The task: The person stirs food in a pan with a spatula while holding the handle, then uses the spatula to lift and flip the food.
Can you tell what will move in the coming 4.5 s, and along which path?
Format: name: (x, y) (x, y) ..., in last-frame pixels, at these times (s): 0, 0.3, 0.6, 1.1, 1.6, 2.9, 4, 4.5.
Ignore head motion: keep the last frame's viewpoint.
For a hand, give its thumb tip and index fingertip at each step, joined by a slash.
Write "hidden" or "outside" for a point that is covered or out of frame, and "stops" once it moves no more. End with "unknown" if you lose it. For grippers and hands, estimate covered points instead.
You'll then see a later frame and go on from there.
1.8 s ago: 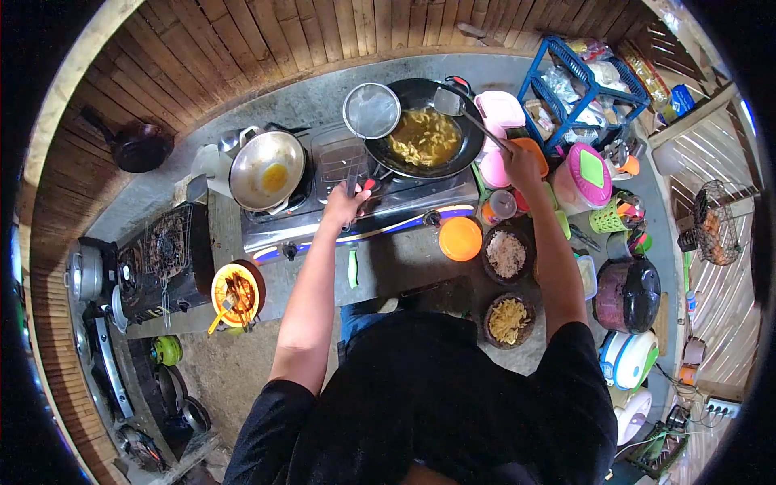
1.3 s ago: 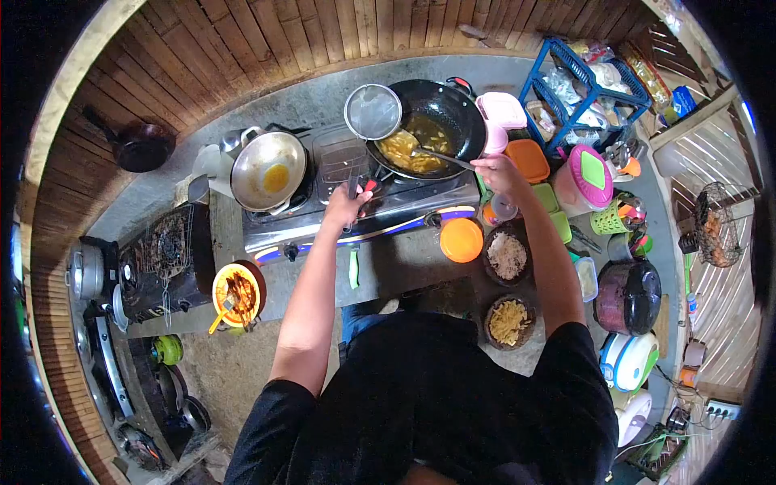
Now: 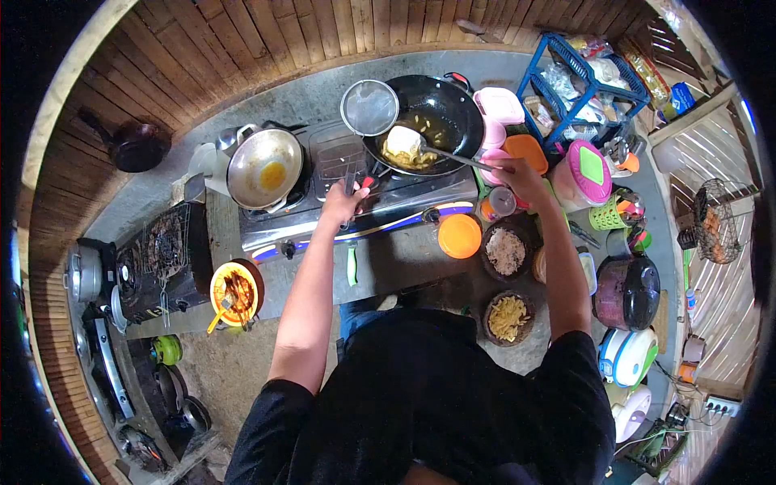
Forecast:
long metal spatula: (436, 152) (463, 124) (464, 119) (437, 140) (470, 122) (440, 139) (466, 140) (448, 137)
yellow fried food pieces: (409, 150) (422, 140) (420, 136) (413, 148) (421, 136) (418, 139) (417, 137) (415, 148)
right hand: (492, 168)/(488, 162) (502, 152)/(497, 143) (495, 146)/(494, 139) (486, 161)/(481, 156) (503, 147)/(503, 142) (463, 153)/(462, 146) (503, 157)/(502, 153) (497, 161)/(492, 152)

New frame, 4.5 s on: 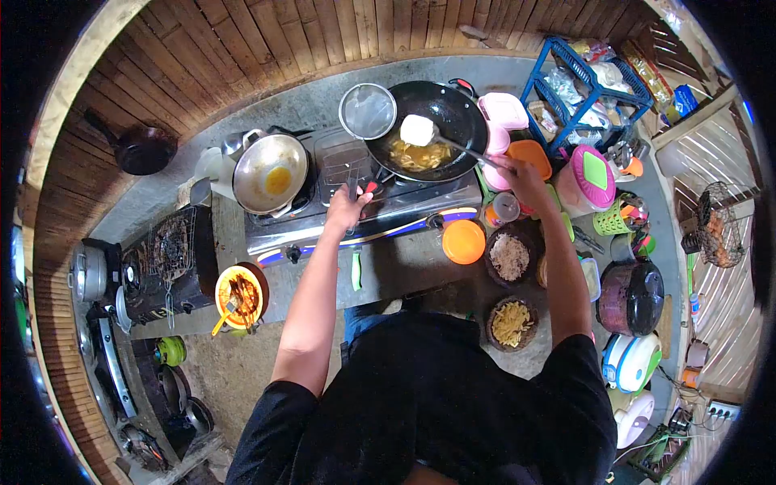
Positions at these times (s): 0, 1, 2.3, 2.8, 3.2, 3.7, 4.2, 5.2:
long metal spatula: (451, 143) (437, 161) (445, 150) (453, 146) (433, 145) (472, 142) (431, 154) (429, 164)
round mesh strainer: (366, 119) (365, 112) stops
yellow fried food pieces: (418, 154) (404, 146) (405, 144) (420, 139) (406, 151) (420, 140) (404, 148) (399, 146)
left hand: (370, 193)/(360, 192) (363, 187)/(351, 187) (356, 180)/(348, 181) stops
right hand: (500, 167)/(495, 158) (474, 187)/(473, 176) (471, 182)/(471, 174) (476, 168)/(478, 173) (476, 172)/(471, 172) (505, 167)/(509, 169) (471, 174)/(476, 177) (472, 180)/(472, 184)

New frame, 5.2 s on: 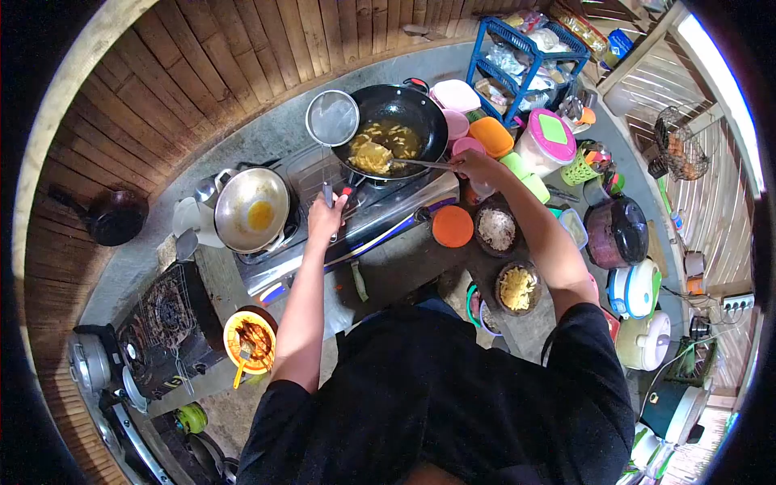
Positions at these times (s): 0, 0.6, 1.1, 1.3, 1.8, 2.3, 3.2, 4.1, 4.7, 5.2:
long metal spatula: (407, 161) (431, 122) (401, 153) (410, 138) (439, 134) (417, 131) (406, 160) (415, 158) (412, 133) (418, 143)
yellow fried food pieces: (375, 152) (389, 142) (379, 154) (387, 156) (389, 142) (381, 151) (373, 153) (381, 146) stops
right hand: (451, 166)/(451, 170) (463, 137)/(463, 136) (446, 161)/(442, 158) (459, 146)/(456, 144) (476, 144)/(475, 142) (463, 144)/(459, 142) (449, 169)/(444, 167) (459, 163)/(451, 158) (458, 149)/(451, 145) (449, 152)/(446, 147)

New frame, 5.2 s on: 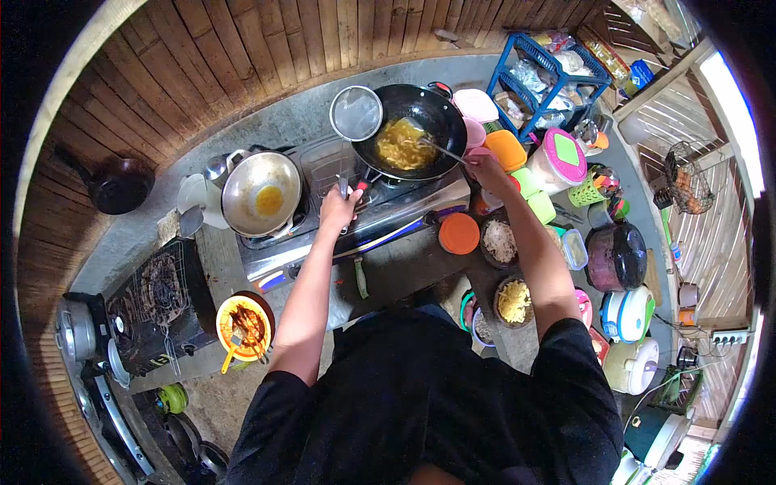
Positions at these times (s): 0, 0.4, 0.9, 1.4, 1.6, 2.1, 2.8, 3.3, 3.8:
long metal spatula: (436, 148) (426, 162) (459, 125) (431, 166) (427, 163) (464, 129) (430, 157) (445, 153) (416, 161)
right hand: (466, 160)/(463, 155) (471, 176)/(465, 173) (492, 155)/(489, 147) (477, 177)/(470, 175) (477, 178)/(470, 174) (494, 158)/(491, 149) (464, 188)/(461, 179) (462, 181)/(461, 168) (448, 190)/(445, 180)

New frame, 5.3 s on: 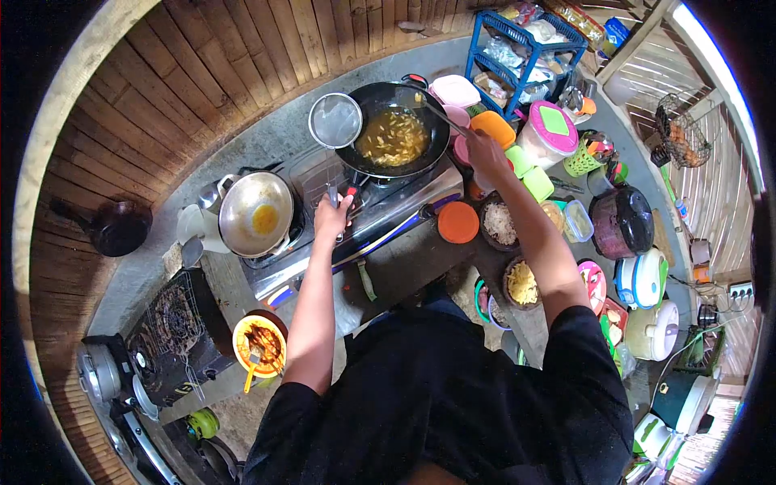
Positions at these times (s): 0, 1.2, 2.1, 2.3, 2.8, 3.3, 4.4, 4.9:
long metal spatula: (441, 115) (444, 150) (426, 135) (417, 159) (437, 122) (420, 157) (410, 148) (431, 127)
right hand: (469, 139)/(465, 134) (496, 157)/(482, 146) (456, 144)/(452, 141) (449, 161)/(443, 159) (474, 142)/(467, 135) (462, 165)/(457, 164) (458, 160)/(450, 156) (459, 138)/(454, 130)

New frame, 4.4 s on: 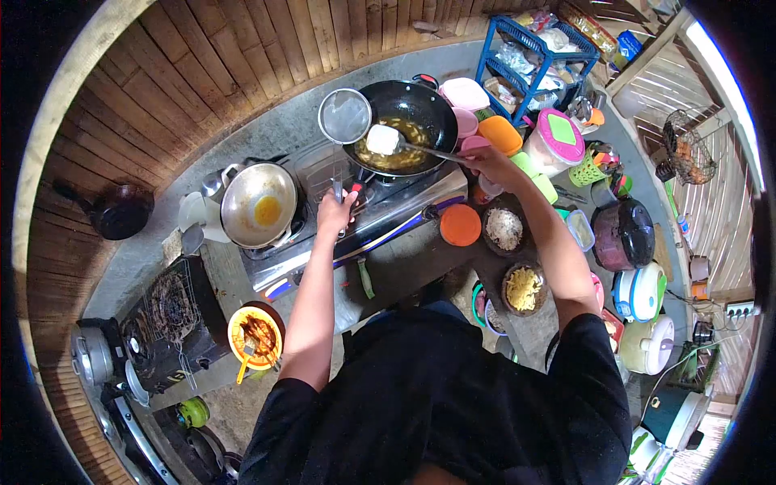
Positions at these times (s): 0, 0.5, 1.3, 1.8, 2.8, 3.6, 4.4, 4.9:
long metal spatula: (417, 148) (440, 128) (447, 135) (417, 139) (420, 141) (416, 160) (427, 146) (429, 135)
right hand: (464, 162)/(457, 158) (466, 141)/(462, 133) (481, 149)/(479, 145) (459, 156)/(452, 151) (465, 162)/(459, 155) (464, 171)/(456, 169) (458, 156)/(451, 153) (470, 156)/(463, 150)

